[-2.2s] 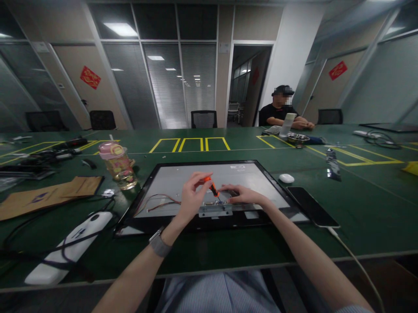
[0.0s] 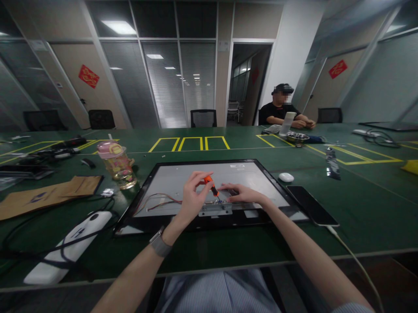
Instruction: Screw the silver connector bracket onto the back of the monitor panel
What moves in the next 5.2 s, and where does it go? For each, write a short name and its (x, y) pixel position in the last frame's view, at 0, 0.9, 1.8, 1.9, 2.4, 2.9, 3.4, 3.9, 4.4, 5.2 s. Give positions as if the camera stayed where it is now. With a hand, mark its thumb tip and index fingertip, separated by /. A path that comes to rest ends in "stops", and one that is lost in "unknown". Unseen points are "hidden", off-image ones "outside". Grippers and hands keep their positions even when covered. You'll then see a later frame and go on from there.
left hand: (212, 183)/(213, 173) (214, 184)/(214, 173) (216, 188)/(216, 175) (215, 187)/(217, 173) (213, 185)/(216, 171) (215, 186)/(215, 171) (215, 186)/(215, 173) (215, 186)/(215, 172) (215, 186)/(211, 172) (208, 181)/(205, 166)

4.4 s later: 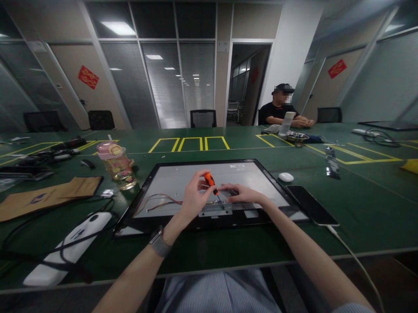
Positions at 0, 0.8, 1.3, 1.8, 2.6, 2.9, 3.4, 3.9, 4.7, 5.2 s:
orange and black screwdriver: (212, 185) (207, 183) (201, 182) stops
left hand: (215, 187)/(210, 173) (207, 181)/(205, 166) (205, 179)/(204, 168) (206, 179)/(204, 168) (205, 178)/(206, 173) (201, 175)/(207, 168) (202, 175)/(205, 165) (202, 176)/(205, 166) (201, 179)/(207, 167) (200, 179)/(207, 167)

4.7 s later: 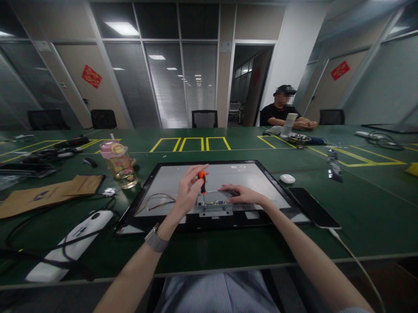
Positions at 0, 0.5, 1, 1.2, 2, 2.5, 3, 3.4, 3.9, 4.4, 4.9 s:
orange and black screwdriver: (202, 184) (202, 184) (204, 183) (204, 183) (205, 183) (205, 183) (205, 182) (204, 181) (185, 171) (177, 186) (171, 189)
left hand: (202, 179)/(208, 167) (202, 179)/(209, 167) (203, 179)/(209, 168) (207, 180)/(210, 170) (207, 181)/(210, 171) (206, 180)/(209, 170) (207, 180)/(208, 170) (207, 180)/(208, 167) (191, 170)/(188, 159) (181, 189)/(182, 188) (200, 208)/(204, 188)

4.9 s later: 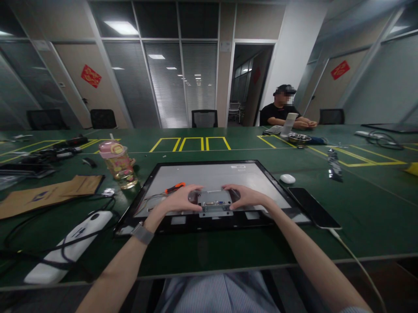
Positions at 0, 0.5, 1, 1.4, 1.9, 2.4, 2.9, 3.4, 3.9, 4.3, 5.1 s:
silver connector bracket: (215, 203) (215, 202) (215, 199) (214, 194) (214, 195) (215, 202) stops
left hand: (200, 208)/(204, 188) (200, 209)/(205, 189) (200, 203)/(204, 186) (201, 198)/(205, 185) (200, 199)/(204, 185) (200, 209)/(205, 192) (199, 209)/(206, 192) (200, 210)/(206, 194) (204, 209)/(209, 192) (205, 208)/(211, 194) (185, 187)/(184, 184)
right hand: (230, 210)/(223, 191) (229, 208)/(224, 191) (228, 202)/(223, 187) (225, 198)/(221, 184) (226, 198)/(221, 184) (231, 208)/(225, 190) (232, 208)/(225, 190) (231, 209)/(225, 192) (227, 209)/(221, 193) (227, 208)/(221, 195) (225, 200)/(221, 194)

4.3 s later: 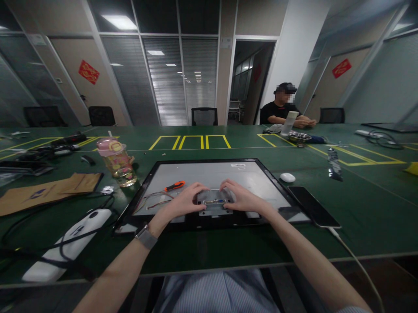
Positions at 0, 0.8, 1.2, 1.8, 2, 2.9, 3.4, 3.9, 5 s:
orange and black screwdriver: (170, 188) (173, 186) (188, 175) (227, 177) (242, 173) (237, 181) (235, 180) (228, 182) (236, 182)
left hand: (205, 207)/(211, 192) (185, 186)/(184, 182) (191, 178)/(192, 176) (205, 184)/(208, 189) (202, 189)/(205, 185) (206, 200)/(211, 190) stops
right hand: (227, 206)/(221, 194) (225, 198)/(221, 192) (221, 187)/(217, 182) (235, 172)/(230, 170) (251, 163)/(246, 162) (239, 173)/(239, 167) (239, 175)/(235, 169) (230, 180)/(223, 174) (236, 177)/(233, 171)

